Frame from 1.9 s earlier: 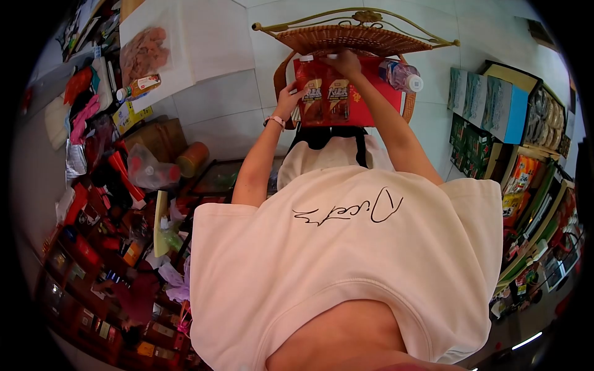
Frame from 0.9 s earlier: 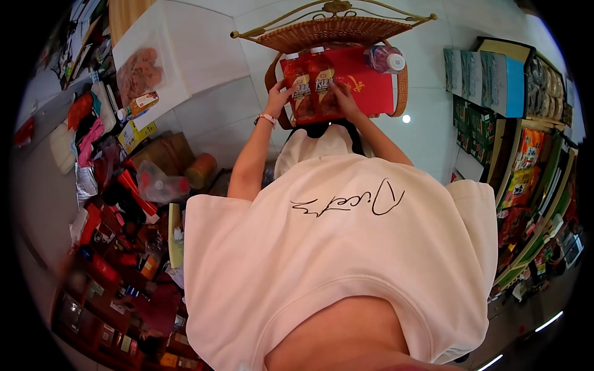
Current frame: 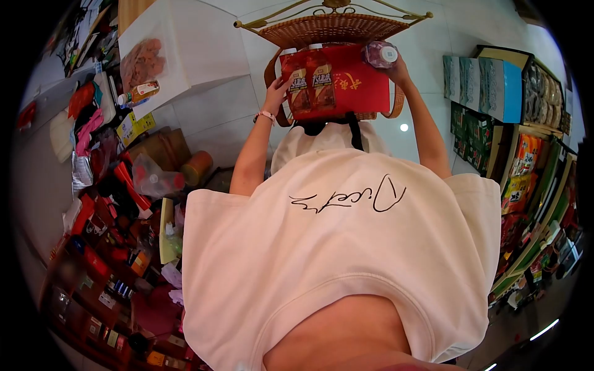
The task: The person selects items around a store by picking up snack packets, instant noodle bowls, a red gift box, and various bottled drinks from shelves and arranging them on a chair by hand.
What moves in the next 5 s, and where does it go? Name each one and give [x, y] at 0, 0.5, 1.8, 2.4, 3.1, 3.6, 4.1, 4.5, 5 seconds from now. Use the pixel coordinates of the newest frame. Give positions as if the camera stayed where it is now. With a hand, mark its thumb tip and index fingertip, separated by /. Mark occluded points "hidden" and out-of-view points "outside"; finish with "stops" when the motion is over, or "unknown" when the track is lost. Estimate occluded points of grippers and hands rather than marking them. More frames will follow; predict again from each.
clear bottle with blue label: [380, 55] [352, 71] [346, 80] stops
left hand: [292, 81]/[287, 77] [292, 85]/[284, 83] [293, 86]/[287, 83] [283, 88]/[286, 90] stops
right hand: [374, 67]/[384, 44] [351, 79]/[362, 69] [347, 85]/[356, 70] [363, 85]/[366, 83] [351, 108]/[361, 92] stops

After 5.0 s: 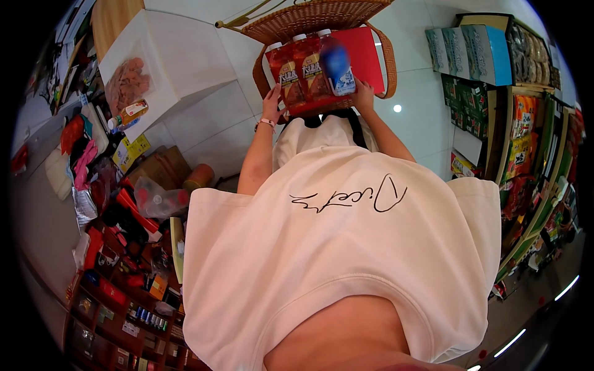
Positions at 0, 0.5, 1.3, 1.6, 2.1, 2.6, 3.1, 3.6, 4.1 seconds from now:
left hand: [278, 85]/[280, 86] [278, 84]/[281, 87] [277, 86]/[281, 88] [272, 91]/[280, 93] [292, 134]/[293, 133] [351, 175]/[349, 172] [380, 204]/[377, 199] [399, 216]/[397, 213] [399, 225]/[398, 221]
right hand: [350, 93]/[353, 75] [346, 91]/[352, 74] [347, 92]/[351, 75] [348, 95]/[355, 79] [380, 120]/[382, 118] [427, 132]/[427, 130] [394, 130]/[392, 127] [413, 157]/[413, 153] [395, 168]/[391, 164]

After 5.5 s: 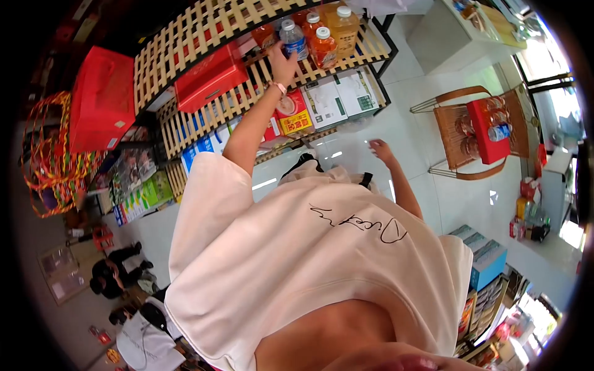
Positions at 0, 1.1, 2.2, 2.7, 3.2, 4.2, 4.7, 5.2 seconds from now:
clear bottle with blue label: [293, 42] [302, 68] [448, 266] [479, 258] [523, 216] [503, 156] [498, 146] [498, 145]
left hand: [296, 52]/[283, 42] [303, 73]/[296, 50] [448, 268]/[485, 261] [480, 253]/[513, 242] [520, 199]/[531, 185] [512, 157]/[503, 159] [505, 149]/[499, 151] [503, 147]/[500, 146]
right hand: [372, 143]/[370, 143] [300, 93]/[309, 82] [457, 237]/[466, 232] [491, 254]/[491, 243] [531, 213]/[531, 206] [517, 156]/[510, 158] [511, 148]/[507, 149] [511, 147]/[509, 148]

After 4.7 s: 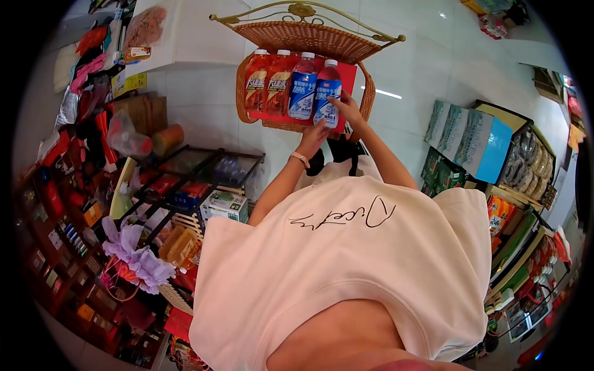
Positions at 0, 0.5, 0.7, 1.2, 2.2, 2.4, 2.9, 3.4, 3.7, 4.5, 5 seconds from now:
left hand: [323, 120]/[326, 119] [320, 117]/[320, 113] [320, 116]/[320, 112] [319, 119]/[318, 117] [255, 62]/[255, 67] [260, 65]/[256, 69] [262, 68]/[257, 72] [256, 79]/[255, 84] [258, 77]/[253, 84] stops
right hand: [329, 99]/[335, 90] [329, 97]/[334, 86] [330, 96]/[334, 86] [329, 97]/[336, 87] [346, 92]/[348, 86] [345, 93]/[346, 85] [345, 93]/[345, 83] [338, 105]/[343, 101] [333, 109]/[343, 101] stops

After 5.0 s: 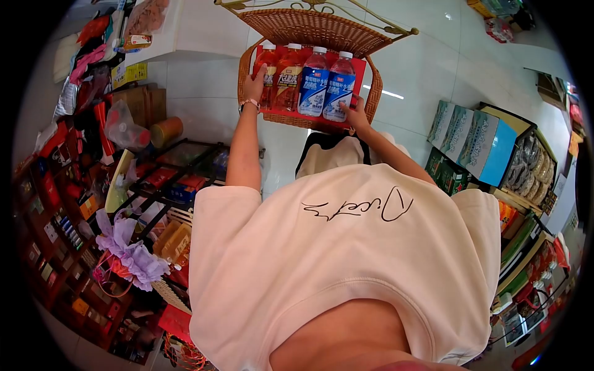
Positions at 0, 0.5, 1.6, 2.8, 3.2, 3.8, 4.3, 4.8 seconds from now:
left hand: [266, 66]/[259, 75] [265, 69]/[255, 74] [297, 182]/[298, 179] [301, 210]/[301, 206] [300, 212]/[300, 208] [302, 219]/[303, 215] [321, 238]/[321, 235] [304, 246]/[306, 243]
right hand: [341, 103]/[352, 95] [340, 103]/[352, 93] [337, 103]/[348, 93] [327, 158]/[331, 151] [332, 151]/[335, 144] [325, 158]/[329, 151] [314, 169]/[319, 161] [275, 184]/[278, 176]

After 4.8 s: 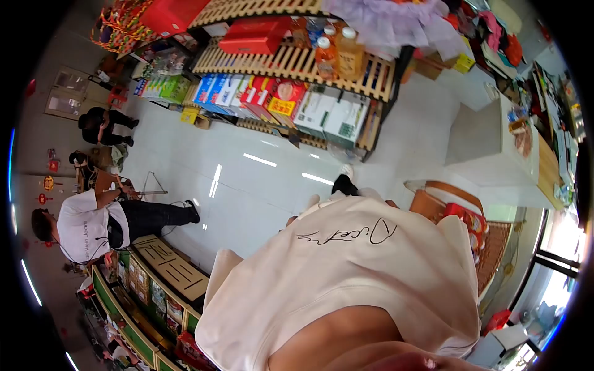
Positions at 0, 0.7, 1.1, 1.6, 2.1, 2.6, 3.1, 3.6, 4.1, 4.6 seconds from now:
orange drink bottle with red label: [327, 59] [327, 59] [325, 52] [309, 67] [319, 162] [342, 272] [381, 278] [444, 262] [464, 243] [464, 273]
left hand: [301, 217]/[300, 216] [312, 74]/[310, 68] [327, 45]/[327, 32] [317, 62]/[313, 58] [317, 177]/[323, 175] [337, 324]/[339, 325] [402, 326]/[401, 331] [451, 257]/[456, 256] [477, 248]/[473, 247] [473, 277]/[470, 276]
right hand: [385, 200]/[388, 203] [328, 73]/[337, 62] [320, 59]/[331, 45] [301, 79]/[326, 68] [315, 158]/[337, 163] [341, 272]/[360, 273] [379, 288]/[391, 283] [458, 270]/[455, 268] [481, 252]/[469, 257] [473, 282]/[465, 284]

